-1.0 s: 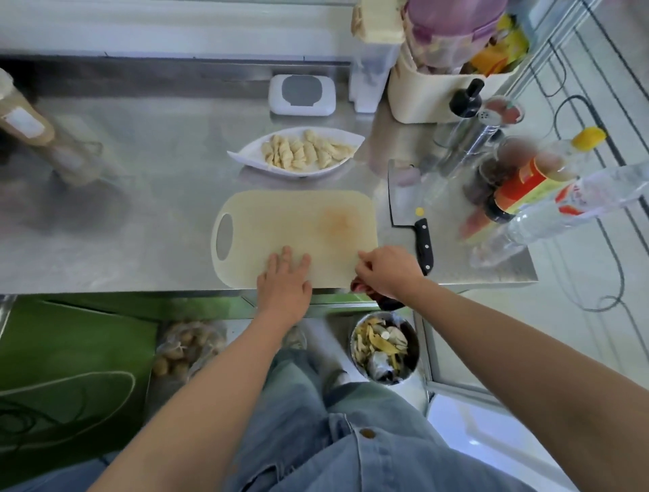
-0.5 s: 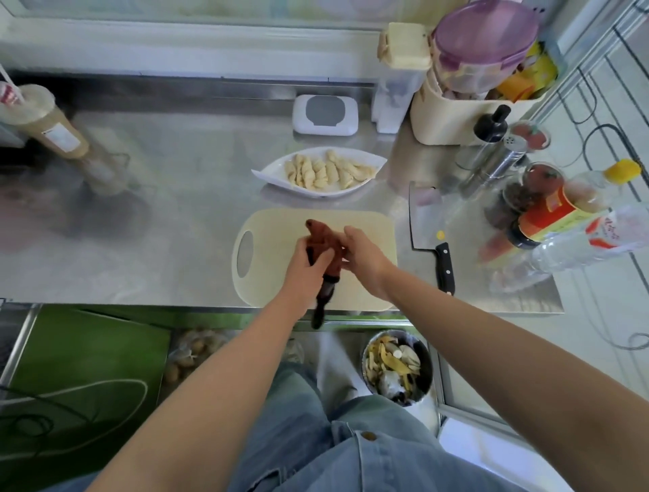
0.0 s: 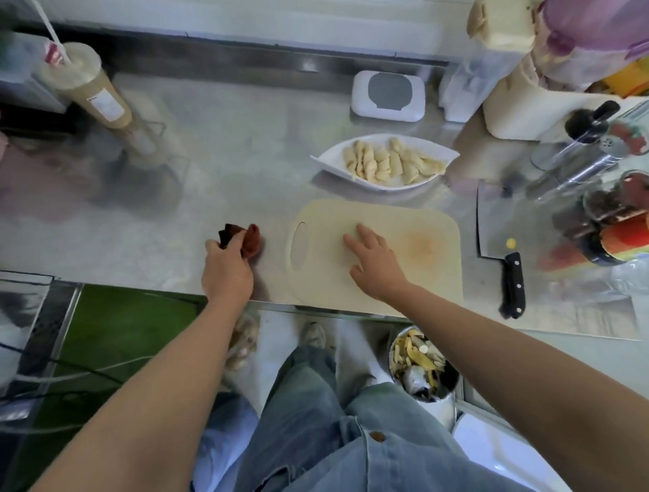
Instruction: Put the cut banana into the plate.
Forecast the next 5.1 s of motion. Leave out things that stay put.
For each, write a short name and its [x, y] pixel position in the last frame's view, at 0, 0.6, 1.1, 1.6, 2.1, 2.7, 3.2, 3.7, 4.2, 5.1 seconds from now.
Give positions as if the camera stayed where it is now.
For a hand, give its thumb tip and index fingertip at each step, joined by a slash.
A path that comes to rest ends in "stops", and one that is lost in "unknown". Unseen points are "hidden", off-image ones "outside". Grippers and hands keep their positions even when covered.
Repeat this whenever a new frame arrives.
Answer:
reddish-brown cloth with black trim: [243, 240] [322, 272] [384, 270] [401, 280] [417, 247] [396, 133] [389, 92] [396, 80] stops
cleaver with black handle: [500, 241] [500, 241] [500, 241] [500, 241] [500, 241] [500, 241] [500, 241] [500, 241] [509, 232] [570, 234]
left hand: [240, 251]/[239, 230] [315, 270]/[326, 265] [375, 268]/[379, 261] [401, 277]/[398, 265] [412, 249]/[410, 238] [381, 125]/[384, 123] [375, 88]/[370, 76] [390, 90]/[399, 79] [461, 237]/[461, 222] [468, 244]/[461, 228]
right hand: [356, 265]/[348, 232] [338, 264]/[333, 260] [404, 278]/[400, 258] [450, 286]/[428, 276] [442, 253]/[434, 238] [418, 126]/[418, 121] [408, 94]/[420, 82] [436, 107]/[430, 94] [501, 267]/[527, 251] [572, 286]/[587, 259]

